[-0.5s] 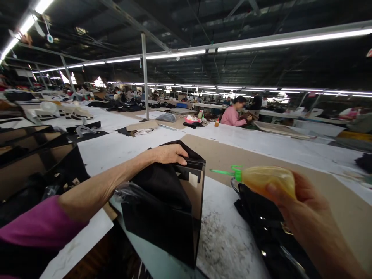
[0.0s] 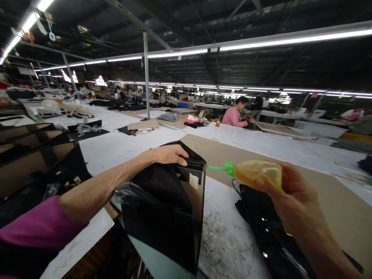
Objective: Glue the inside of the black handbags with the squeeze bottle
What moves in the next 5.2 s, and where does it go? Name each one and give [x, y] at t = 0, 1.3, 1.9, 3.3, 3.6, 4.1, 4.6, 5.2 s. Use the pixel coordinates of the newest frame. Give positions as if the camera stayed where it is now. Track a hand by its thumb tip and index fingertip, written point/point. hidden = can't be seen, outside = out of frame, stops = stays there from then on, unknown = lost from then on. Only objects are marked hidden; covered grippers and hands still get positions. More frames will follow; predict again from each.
black handbag with tan interior: [164, 201] [175, 189] [181, 189] [178, 187] [178, 187] [179, 188] [179, 189] [173, 206]
yellow squeeze bottle with green nozzle: [257, 174] [278, 188] [272, 182] [254, 194] [251, 200] [242, 208] [235, 213] [236, 220]
left hand: [186, 167]/[184, 169] [195, 158]/[195, 162] [197, 164]/[196, 167] [197, 167]/[195, 170] [197, 169]/[196, 172] [195, 172]/[195, 176] [195, 175]/[193, 179] [191, 187]/[191, 190]
right hand: [256, 179]/[262, 164] [276, 188]/[281, 172] [273, 185]/[280, 174] [253, 198]/[258, 184] [249, 204]/[254, 190] [241, 211]/[246, 199] [233, 216]/[236, 205] [235, 221]/[238, 212]

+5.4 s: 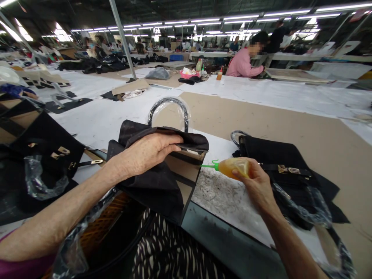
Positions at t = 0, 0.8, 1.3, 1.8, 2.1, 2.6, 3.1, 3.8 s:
black handbag with tan interior: [160, 170] [157, 182] [156, 183] [156, 183] [156, 182] [156, 180] stops
yellow squeeze bottle with green nozzle: [234, 168] [228, 182] [228, 187] [227, 193] [227, 203] [227, 218] [233, 232] [232, 241]
left hand: [179, 147]/[183, 147] [170, 164]/[180, 158] [167, 171]/[178, 163] [168, 171]/[178, 161] [170, 170]/[178, 161] [171, 170]/[178, 161] stops
right hand: [233, 169]/[237, 161] [229, 182]/[231, 175] [229, 186]/[230, 179] [229, 191]/[229, 186] [229, 200]/[227, 192] [228, 216]/[224, 205] [235, 230]/[229, 217] [235, 241]/[228, 225]

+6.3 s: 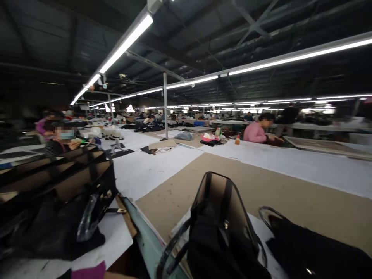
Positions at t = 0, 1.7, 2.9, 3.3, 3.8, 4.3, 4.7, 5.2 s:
black handbag with tan interior: [220, 236] [229, 242] [207, 221] [215, 222] [214, 220] [206, 209] [190, 225] [193, 234]
yellow squeeze bottle with green nozzle: hidden hidden [242, 182] [243, 181] [250, 183] [310, 209] [342, 244] [315, 225]

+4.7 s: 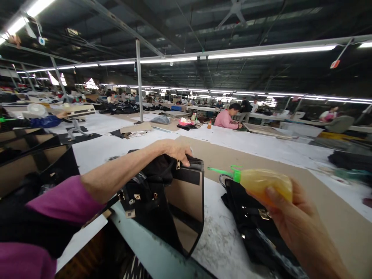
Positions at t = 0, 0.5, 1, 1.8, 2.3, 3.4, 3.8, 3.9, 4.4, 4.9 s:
black handbag with tan interior: [166, 198] [168, 202] [168, 203] [169, 203] [172, 201] [174, 199] [172, 198] [170, 198] [162, 186] [154, 204]
yellow squeeze bottle with green nozzle: [265, 186] [253, 178] [249, 176] [253, 186] [254, 190] [238, 231] [237, 241] [238, 242] [232, 221] [217, 207]
left hand: [187, 165]/[188, 166] [189, 168]/[191, 169] [190, 169]/[192, 170] [192, 171]/[193, 172] [193, 172]/[195, 172] [195, 174]/[197, 174] [195, 180]/[193, 181] [193, 180]/[191, 182] [179, 176]/[181, 177] [174, 186]/[176, 189]
right hand: [266, 186]/[267, 174] [254, 182]/[260, 168] [249, 182]/[256, 169] [253, 191]/[259, 177] [252, 193]/[259, 182] [239, 234]/[241, 222] [236, 244]/[239, 231] [238, 243]/[240, 231] [233, 219]/[235, 213] [215, 206]/[219, 201]

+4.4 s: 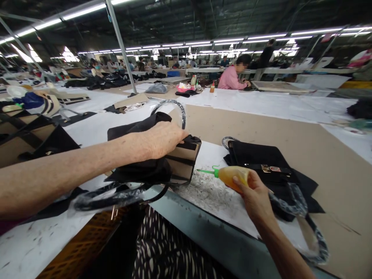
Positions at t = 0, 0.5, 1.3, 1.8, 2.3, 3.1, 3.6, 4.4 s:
black handbag with tan interior: [158, 153] [153, 170] [151, 188] [148, 195] [147, 193] stops
yellow squeeze bottle with green nozzle: [234, 177] [218, 167] [217, 177] [217, 184] [216, 187] [211, 208] [212, 213] [215, 215]
left hand: [176, 141]/[179, 142] [172, 152]/[175, 154] [164, 169]/[171, 169] [162, 180]/[172, 173] [160, 181]/[171, 173] [163, 177]/[170, 174] stops
right hand: [235, 176]/[237, 171] [216, 166]/[222, 162] [217, 174]/[219, 171] [217, 180]/[218, 177] [216, 185]/[217, 181] [210, 206]/[210, 200] [213, 210]/[211, 204] [214, 216]/[219, 205]

